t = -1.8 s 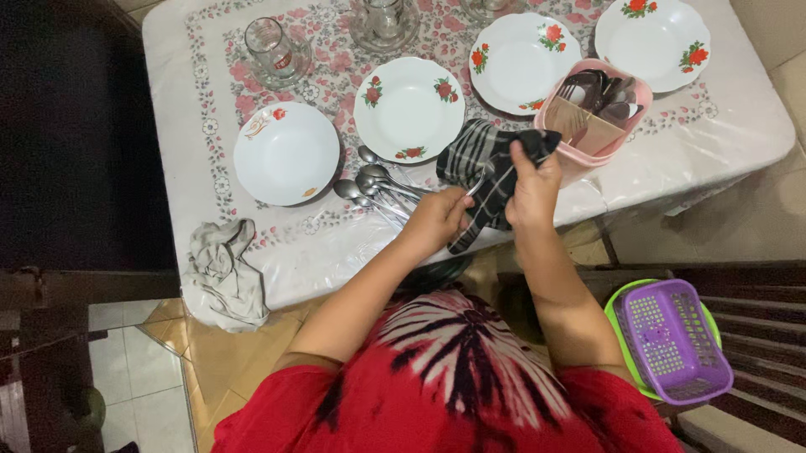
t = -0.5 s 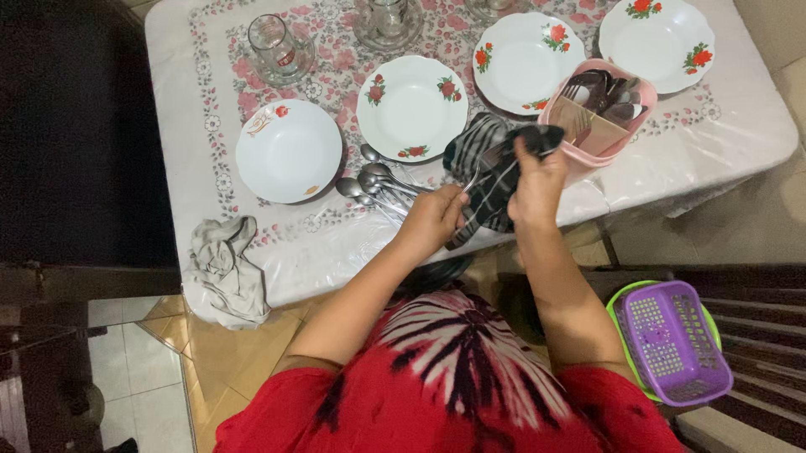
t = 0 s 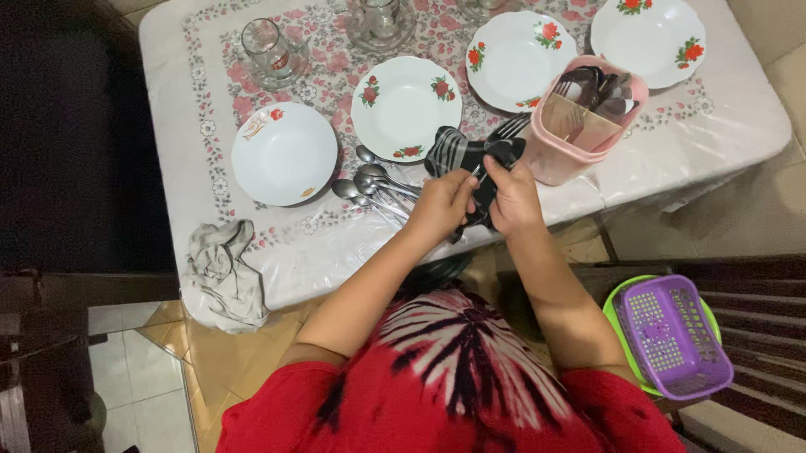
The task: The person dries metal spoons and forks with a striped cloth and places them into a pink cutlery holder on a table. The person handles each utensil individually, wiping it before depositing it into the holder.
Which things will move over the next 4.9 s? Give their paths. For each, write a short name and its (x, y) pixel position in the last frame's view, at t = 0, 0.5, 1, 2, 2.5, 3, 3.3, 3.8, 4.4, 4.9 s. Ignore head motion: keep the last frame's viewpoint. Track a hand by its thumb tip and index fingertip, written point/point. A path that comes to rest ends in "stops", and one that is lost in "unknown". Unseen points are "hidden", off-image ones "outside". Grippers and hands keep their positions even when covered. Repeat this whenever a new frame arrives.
black striped cloth: (474, 166) (485, 170) (513, 154) (501, 160) (470, 168) (480, 167) (489, 165) (492, 171) (477, 168) (490, 164)
metal fork: (477, 169) (471, 184) (463, 174) (464, 192) (470, 174) (474, 182) (473, 185) (460, 175) (476, 180) (472, 188)
left hand: (476, 180)/(475, 191) (469, 191)/(466, 200) (459, 190)/(461, 197) (462, 201)/(461, 210) (466, 189)/(467, 195) (470, 195)/(466, 205) (467, 198)/(466, 206) (458, 190)/(462, 197) (474, 192)/(471, 202) (468, 200)/(466, 210)
right hand: (487, 156)/(486, 149) (499, 149)/(507, 142) (554, 131)/(542, 115) (532, 130)/(538, 124) (488, 162)/(486, 151) (497, 152)/(505, 143) (505, 149)/(515, 140) (517, 152)/(517, 134) (493, 160)/(502, 147) (511, 146)/(520, 135)

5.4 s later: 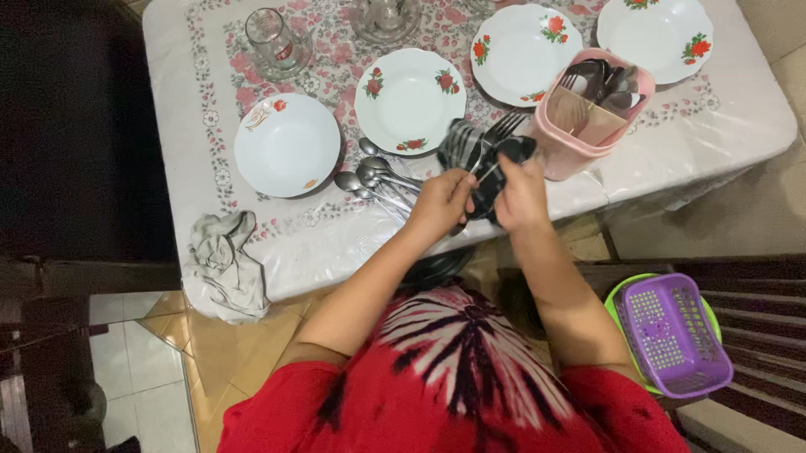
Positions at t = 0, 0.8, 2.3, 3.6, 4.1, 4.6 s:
black striped cloth: (485, 166) (487, 160) (496, 155) (500, 170) (495, 182) (496, 182)
metal fork: (476, 167) (479, 179) (481, 178) (433, 161) (396, 176) (397, 174)
left hand: (472, 180)/(475, 188) (475, 192)/(472, 203) (478, 192)/(476, 204) (425, 151)/(430, 159) (357, 160)/(363, 161) (368, 172)/(360, 166)
right hand: (501, 153)/(506, 138) (508, 145)/(519, 132) (517, 136)/(530, 118) (461, 189)/(450, 146) (448, 202)/(428, 173) (445, 198)/(430, 182)

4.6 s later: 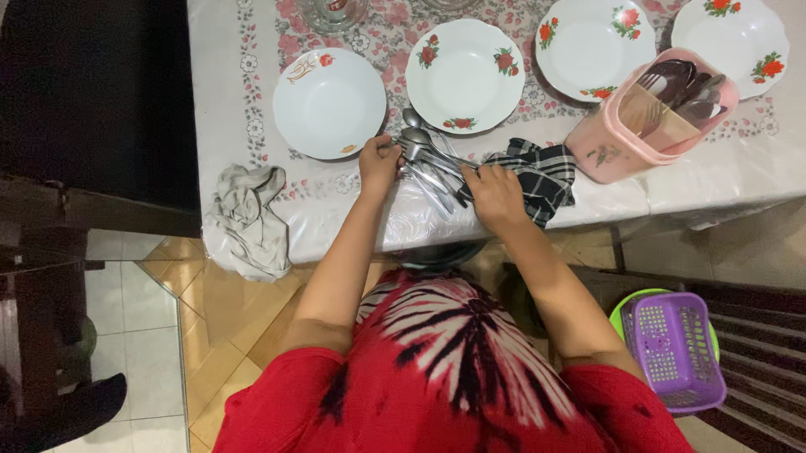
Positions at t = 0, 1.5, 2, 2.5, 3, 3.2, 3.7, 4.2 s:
black striped cloth: (535, 176) (596, 177) (648, 187) (648, 184) (637, 182) (605, 183) (571, 162) (538, 149)
metal spoon: hidden hidden hidden hidden (760, 43) (732, 24) (513, 153) (530, 171)
left hand: (399, 146)/(391, 137) (561, 146)/(563, 136) (699, 97)/(707, 75) (712, 78)/(723, 66) (748, 20)/(762, 5) outside (540, 105)/(529, 109) (528, 179)/(524, 172)
right hand: (478, 185)/(465, 166) (662, 170)/(653, 159) (724, 172)/(720, 159) (714, 163)/(705, 154) (701, 166)/(687, 155) (655, 163)/(641, 153) (624, 156)/(615, 137) (564, 142)/(572, 134)

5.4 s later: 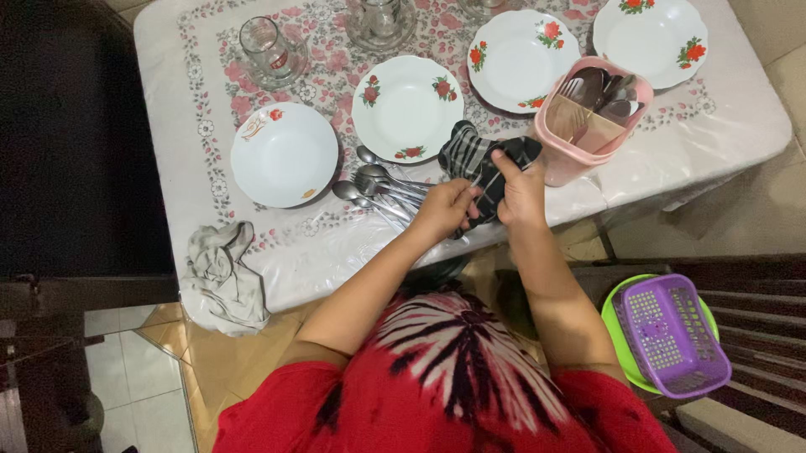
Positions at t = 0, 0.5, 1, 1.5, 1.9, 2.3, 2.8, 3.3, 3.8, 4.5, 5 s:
right hand: (495, 153)/(508, 146) (501, 151)/(504, 149) (505, 147)/(514, 143) (513, 152)/(523, 143) (505, 158)/(512, 152) (508, 157)/(517, 151) (513, 151)/(519, 145) (505, 151)/(514, 145) (497, 157)/(510, 149) (506, 147)/(513, 138) (504, 142)/(511, 141)

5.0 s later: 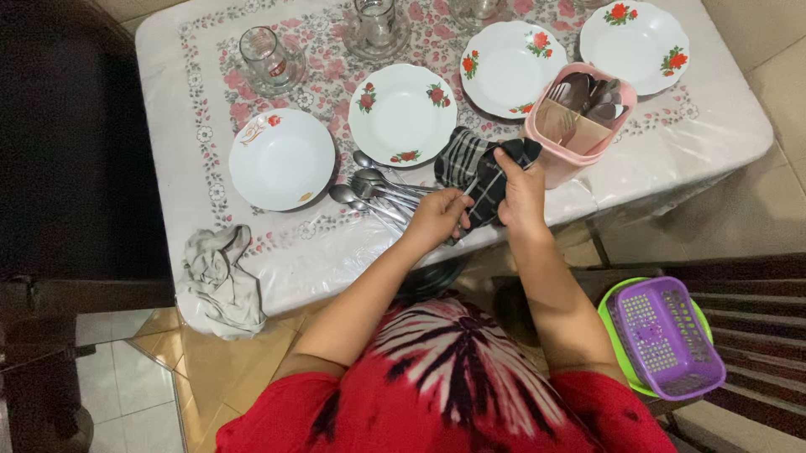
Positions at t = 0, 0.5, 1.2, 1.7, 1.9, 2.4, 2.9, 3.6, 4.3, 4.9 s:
black striped cloth: (480, 172) (481, 172) (478, 175) (473, 178) (484, 177) (476, 180) (470, 186) (477, 181) stops
right hand: (496, 150)/(503, 149) (499, 150)/(510, 143) (494, 153)/(507, 145) (486, 161)/(496, 153) (497, 151)/(507, 141) (491, 159)/(500, 153) (479, 171)/(486, 166) (496, 158)/(501, 153) (499, 150)/(505, 145) (496, 151)/(507, 144)

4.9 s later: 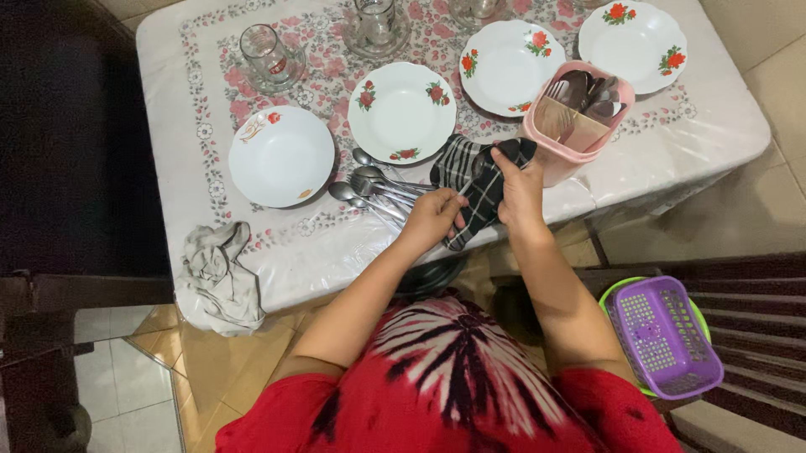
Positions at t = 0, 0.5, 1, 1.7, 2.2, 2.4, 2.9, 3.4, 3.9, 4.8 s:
right hand: (495, 150)/(506, 144) (496, 150)/(503, 144) (480, 164)/(486, 158) (486, 160)/(498, 153) (477, 170)/(481, 169) (497, 150)/(502, 146) (480, 166)/(486, 162) (475, 170)/(480, 167) (489, 162)/(506, 149) (484, 161)/(491, 155)

